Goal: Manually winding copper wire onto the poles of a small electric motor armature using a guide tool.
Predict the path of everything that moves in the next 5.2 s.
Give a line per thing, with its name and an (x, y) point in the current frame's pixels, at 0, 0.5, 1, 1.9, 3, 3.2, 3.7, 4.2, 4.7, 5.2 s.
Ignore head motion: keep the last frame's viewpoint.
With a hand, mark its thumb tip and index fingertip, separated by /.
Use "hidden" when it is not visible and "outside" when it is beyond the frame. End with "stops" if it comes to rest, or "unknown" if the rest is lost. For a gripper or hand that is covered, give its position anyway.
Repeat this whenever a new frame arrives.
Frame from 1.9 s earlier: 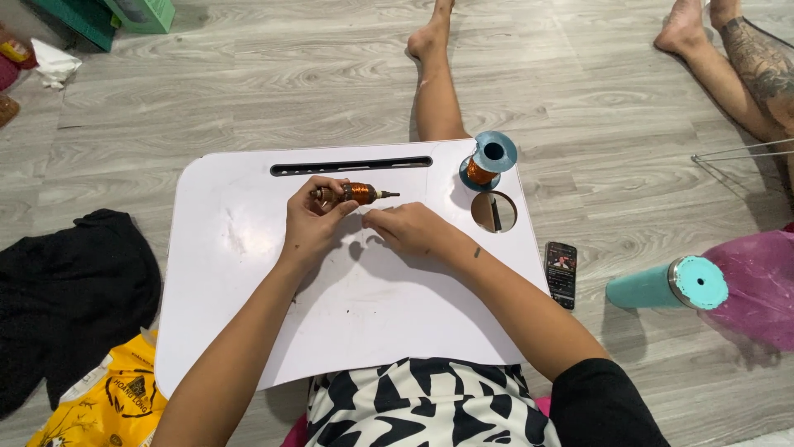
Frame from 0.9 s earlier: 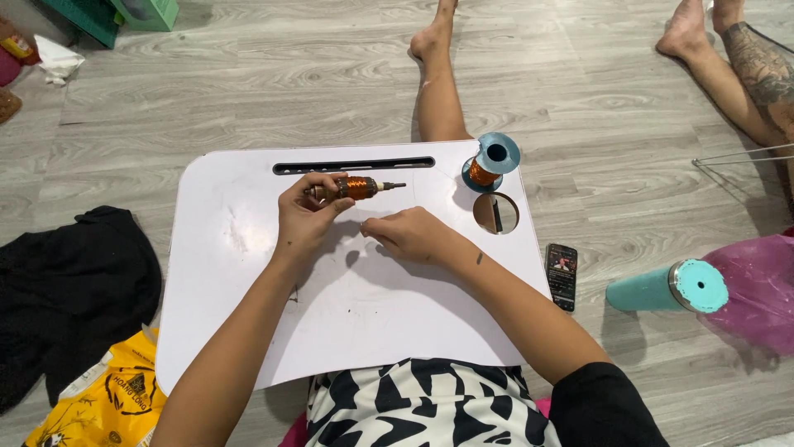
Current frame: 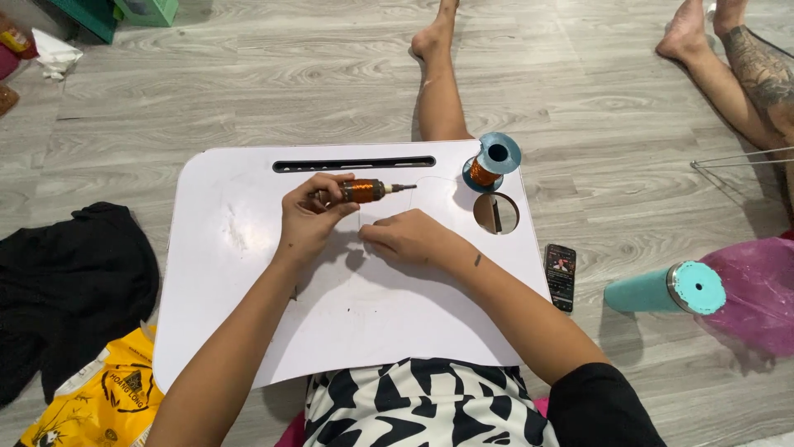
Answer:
copper-wound motor armature: (362, 191) (392, 235) (363, 194) (368, 193) (384, 230) (373, 217) (364, 195) (361, 195) (373, 212) (376, 220)
blue spool of copper wire: (491, 163) (491, 163) (491, 163) (474, 166) (464, 172) (448, 173) (438, 170) stops
left hand: (359, 206)/(337, 201) (383, 246)/(375, 234) (363, 210)/(346, 201) (363, 210)/(343, 199) (374, 242)/(360, 229) (368, 229)/(346, 217) (361, 205)/(343, 196) (362, 207)/(347, 197) (369, 219)/(360, 206) (365, 214)/(364, 196)
right hand: (373, 242)/(364, 236) (406, 191)/(397, 190) (375, 232)/(370, 235) (367, 227)/(367, 229) (393, 199)/(381, 203) (381, 218)/(367, 211) (369, 222)/(369, 218) (375, 219)/(361, 213) (384, 204)/(376, 200) (385, 200)/(378, 197)

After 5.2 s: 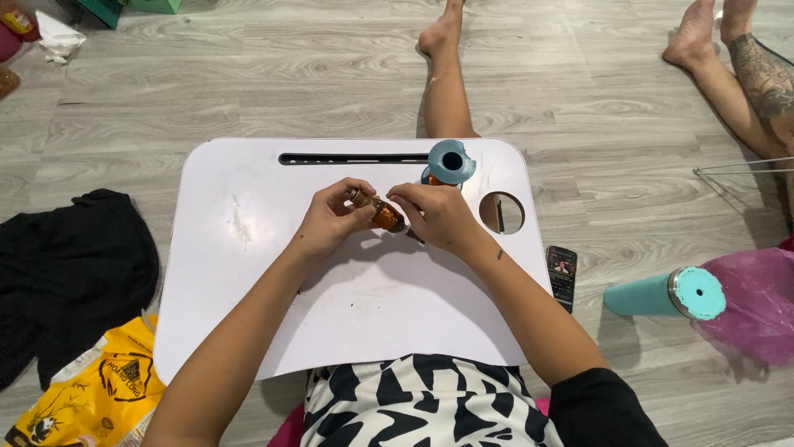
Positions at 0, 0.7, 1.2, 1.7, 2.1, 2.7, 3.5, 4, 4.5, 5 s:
copper-wound motor armature: (386, 216) (375, 211) (366, 203) (371, 202) (366, 203) (326, 180) (35, 167) (288, 176) (368, 198) (380, 200)
blue spool of copper wire: (447, 171) (447, 171) (447, 171) (447, 171) (447, 171) (453, 167) (491, 162) stops
left hand: (375, 209)/(374, 191) (367, 188)/(378, 176) (374, 196)/(376, 177) (371, 183)/(385, 178) (377, 197)/(382, 190) (343, 168)/(340, 162) (37, 143)/(29, 137) (313, 175)/(308, 170) (364, 176)/(381, 179) (378, 189)/(383, 175)
right hand: (396, 196)/(389, 193) (393, 198)/(388, 193) (394, 200)/(393, 195) (395, 196)/(392, 193) (415, 184)/(411, 180) (443, 148)/(464, 176) (484, 141)/(498, 179) (390, 203)/(394, 180) (400, 195)/(396, 194) (418, 184)/(414, 183)

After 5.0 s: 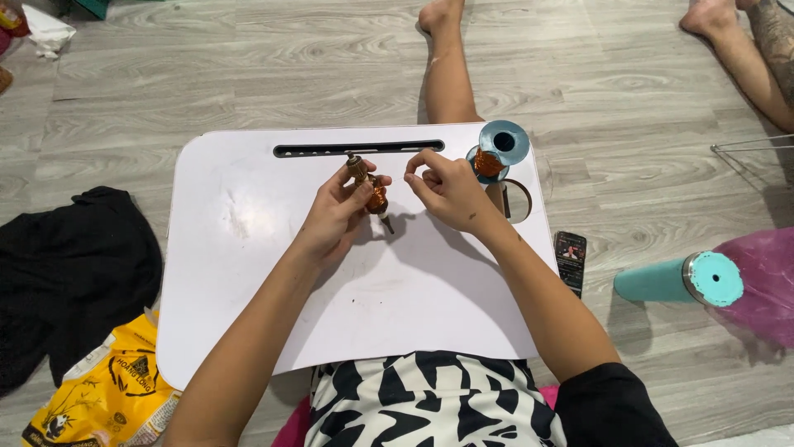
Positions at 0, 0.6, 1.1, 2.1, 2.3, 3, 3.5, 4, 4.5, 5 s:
copper-wound motor armature: (372, 194) (398, 219) (408, 223) (403, 226) (409, 233) (407, 224) (405, 230) (375, 183) (392, 220) (378, 189)
left hand: (370, 182)/(376, 167) (395, 224)/(393, 204) (396, 238)/(389, 219) (392, 237)/(389, 217) (396, 246)/(393, 225) (395, 237)/(392, 220) (392, 243)/(389, 223) (364, 199)/(353, 182) (379, 231)/(377, 209) (369, 205)/(356, 187)
right hand: (412, 175)/(408, 174) (419, 173)/(415, 172) (414, 177)/(409, 177) (418, 182)/(405, 186) (406, 190)/(393, 198) (419, 175)/(408, 182) (412, 185)/(402, 191) (376, 236)/(371, 235) (407, 188)/(398, 191) (376, 239)/(365, 231)

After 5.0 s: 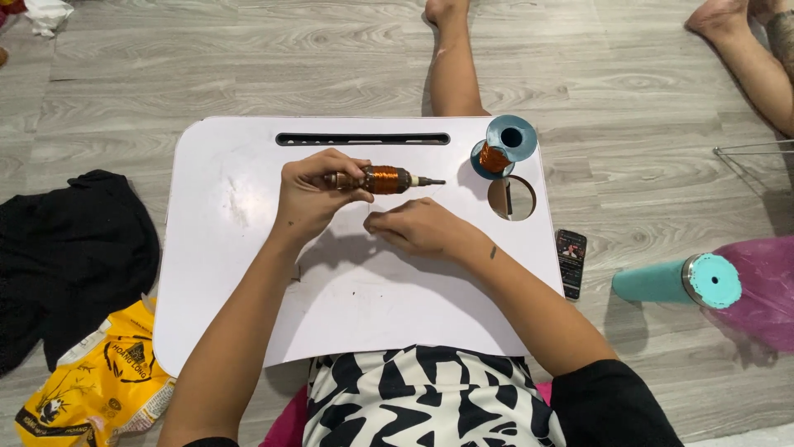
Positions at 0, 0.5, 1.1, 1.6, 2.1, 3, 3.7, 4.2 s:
copper-wound motor armature: (385, 180) (396, 215) (374, 173) (398, 217) (387, 192) (389, 198) (388, 201) (378, 202)
blue spool of copper wire: (501, 148) (501, 148) (474, 161) (462, 170) stops
left hand: (375, 196)/(362, 177) (384, 227)/(381, 206) (369, 189)/(356, 172) (384, 227)/(382, 207) (381, 206)/(367, 184) (382, 209)/(381, 188) (373, 181)/(379, 161) (364, 177)/(382, 158)
right hand: (380, 231)/(369, 222) (415, 169)/(405, 173) (371, 222)/(371, 226) (411, 173)/(397, 179) (397, 217)/(384, 225) (401, 187)/(394, 182) (404, 185)/(398, 176) (403, 188)/(389, 183)

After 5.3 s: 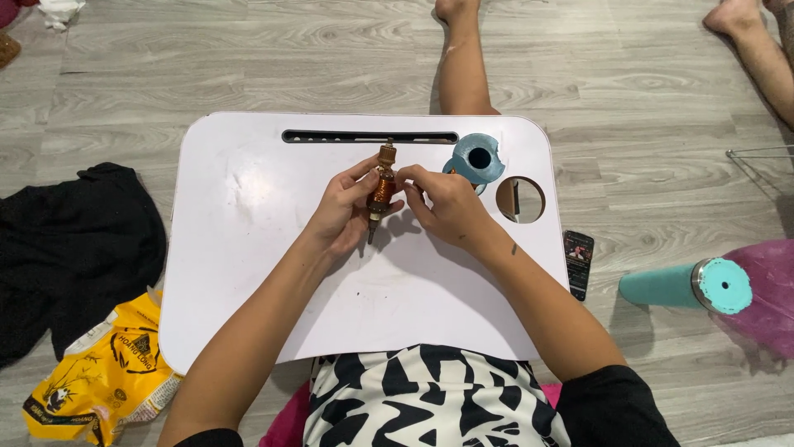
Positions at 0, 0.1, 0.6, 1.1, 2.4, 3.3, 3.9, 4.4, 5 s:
copper-wound motor armature: (381, 191) (384, 194) (383, 190) (385, 186) (340, 164) hidden (272, 161) (354, 190) (362, 196)
blue spool of copper wire: (473, 168) (473, 168) (473, 168) (473, 168) (456, 167) (514, 150) stops
left hand: (373, 173)/(384, 155) (375, 173)/(386, 153) (387, 186)/(393, 165) (381, 172)/(396, 162) (361, 148)/(360, 148) unknown
right hand: (408, 188)/(393, 179) (410, 187)/(396, 180) (410, 185)/(398, 178) (409, 184)/(404, 181) (443, 145)/(470, 175) (515, 119)/(531, 160) (429, 171)/(433, 143) (390, 191)/(386, 189) (396, 190)/(393, 192)

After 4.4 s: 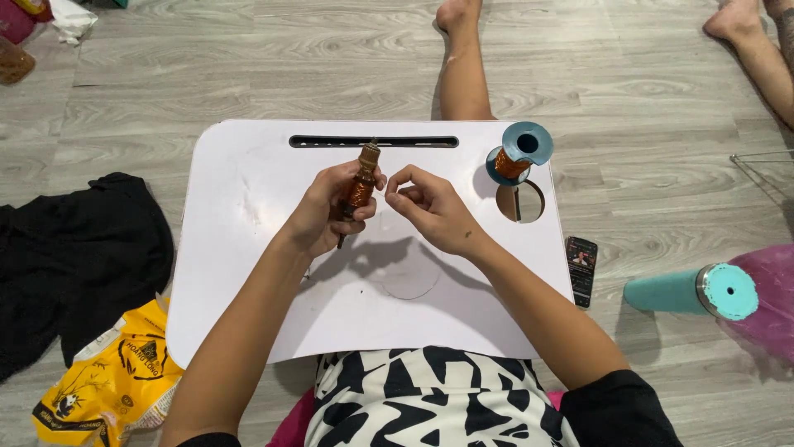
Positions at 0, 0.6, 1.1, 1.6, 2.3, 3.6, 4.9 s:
copper-wound motor armature: (357, 195) (366, 201) (374, 202) (389, 189) (387, 202) (394, 218) (368, 178)
left hand: (359, 164)/(377, 174) (367, 180)/(383, 180) (369, 199)/(382, 184) (380, 192)/(370, 170) (381, 215)/(374, 188) (385, 227)/(377, 201) (365, 194)/(345, 175)
right hand: (393, 196)/(389, 194) (399, 194)/(396, 196) (401, 193)/(395, 195) (392, 200)/(387, 203) (422, 179)/(410, 181) (427, 178)/(414, 183) (389, 234)/(382, 237)

